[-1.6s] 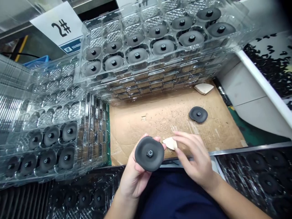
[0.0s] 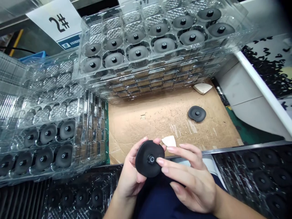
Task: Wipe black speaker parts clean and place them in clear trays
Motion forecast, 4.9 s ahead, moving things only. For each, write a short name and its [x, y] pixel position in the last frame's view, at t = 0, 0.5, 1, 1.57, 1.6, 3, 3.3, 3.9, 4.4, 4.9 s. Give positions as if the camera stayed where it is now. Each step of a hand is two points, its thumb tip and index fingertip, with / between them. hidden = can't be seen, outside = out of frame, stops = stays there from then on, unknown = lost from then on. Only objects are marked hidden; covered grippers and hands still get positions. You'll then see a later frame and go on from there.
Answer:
black speaker diaphragm: [150, 159] [153, 170] [161, 195] [164, 213] [164, 214] hidden hidden outside [238, 159] hidden
left hand: [143, 180]/[144, 140] [146, 193]/[147, 148] outside/[155, 163] outside/[155, 175] outside/[155, 176] unknown
right hand: [176, 177]/[162, 172] [179, 183]/[171, 176] [172, 189]/[162, 161] [173, 204]/[163, 175] [174, 205]/[163, 176] unknown

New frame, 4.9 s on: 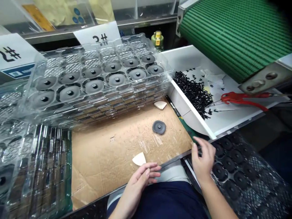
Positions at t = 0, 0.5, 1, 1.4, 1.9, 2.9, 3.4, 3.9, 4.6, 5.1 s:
black speaker diaphragm: [159, 127] [150, 139] [108, 200] [99, 187] [104, 183] [113, 201] [108, 200] [103, 198] [101, 198] [115, 199]
white wedge sponge: [139, 159] [139, 159] [140, 161] [140, 163] [130, 167] [119, 206] outside [130, 161] [80, 194] [117, 212]
left hand: [151, 167]/[157, 164] [114, 185]/[126, 176] [83, 196]/[114, 188] [75, 201]/[96, 173] [90, 198]/[100, 170] [107, 215]/[107, 179] unknown
right hand: [193, 143]/[193, 135] [146, 146]/[151, 125] [115, 207]/[102, 176] [138, 166]/[137, 155] [127, 172]/[123, 167] [122, 206]/[109, 210] outside [128, 163]/[122, 161] [92, 204]/[79, 200] [124, 210]/outside

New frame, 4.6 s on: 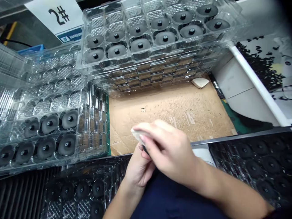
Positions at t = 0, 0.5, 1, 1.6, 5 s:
black speaker diaphragm: [145, 148] [158, 152] [161, 155] [159, 144] [149, 150]
white wedge sponge: [137, 134] [168, 158] [173, 131] [174, 125] [144, 132]
left hand: [152, 147]/[152, 135] [158, 154]/[157, 133] [153, 162]/[160, 135] [146, 146]/[155, 128] [144, 156]/[148, 146]
right hand: [148, 144]/[136, 140] [176, 158]/[165, 164] [174, 129]/[166, 125] [176, 122]/[171, 118] [147, 133]/[135, 136]

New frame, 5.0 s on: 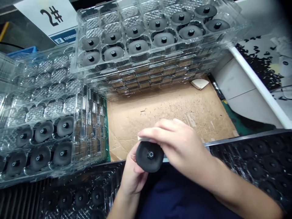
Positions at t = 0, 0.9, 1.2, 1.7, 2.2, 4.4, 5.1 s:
black speaker diaphragm: [150, 156] [144, 138] [141, 140] [143, 157] [150, 155] hidden [153, 143]
white wedge sponge: [143, 138] [127, 146] [123, 154] [163, 124] [153, 138] [145, 135] [139, 149]
left hand: [144, 165]/[148, 151] [141, 151]/[137, 132] [140, 152]/[141, 137] [126, 168]/[140, 135] [136, 166]/[148, 136] unknown
right hand: [147, 140]/[133, 143] [147, 156]/[132, 147] [142, 160]/[127, 152] [166, 125]/[156, 121] [172, 143]/[154, 136] [157, 146]/[142, 142] [161, 161]/[144, 153]

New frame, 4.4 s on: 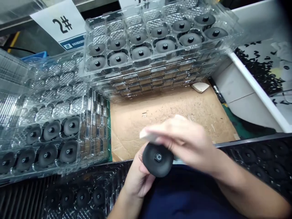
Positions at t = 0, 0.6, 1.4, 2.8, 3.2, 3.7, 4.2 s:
black speaker diaphragm: hidden [155, 143] hidden [152, 153] [145, 148] [151, 152] [156, 157]
white wedge sponge: [148, 135] [142, 148] [145, 142] [138, 137] [166, 131] [133, 146] [149, 131]
right hand: [159, 145]/[145, 141] [162, 159]/[146, 152] [162, 142]/[149, 148] [156, 141]/[139, 140] [165, 133]/[158, 128] [152, 160]/[137, 153] [162, 135]/[150, 137]

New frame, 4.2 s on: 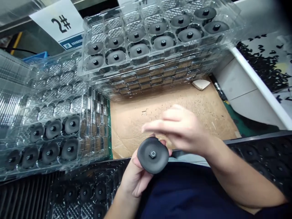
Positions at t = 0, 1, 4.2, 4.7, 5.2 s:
black speaker diaphragm: [153, 155] [160, 164] hidden [152, 149] [143, 151]
white wedge sponge: [145, 129] [163, 154] [151, 161] [159, 143] [130, 152]
left hand: [140, 158]/[154, 140] [152, 160]/[165, 150] unknown
right hand: [158, 133]/[146, 136] [173, 154]/[162, 165] [160, 162]/[144, 159] [166, 149]/[153, 149] [148, 152]/[135, 155]

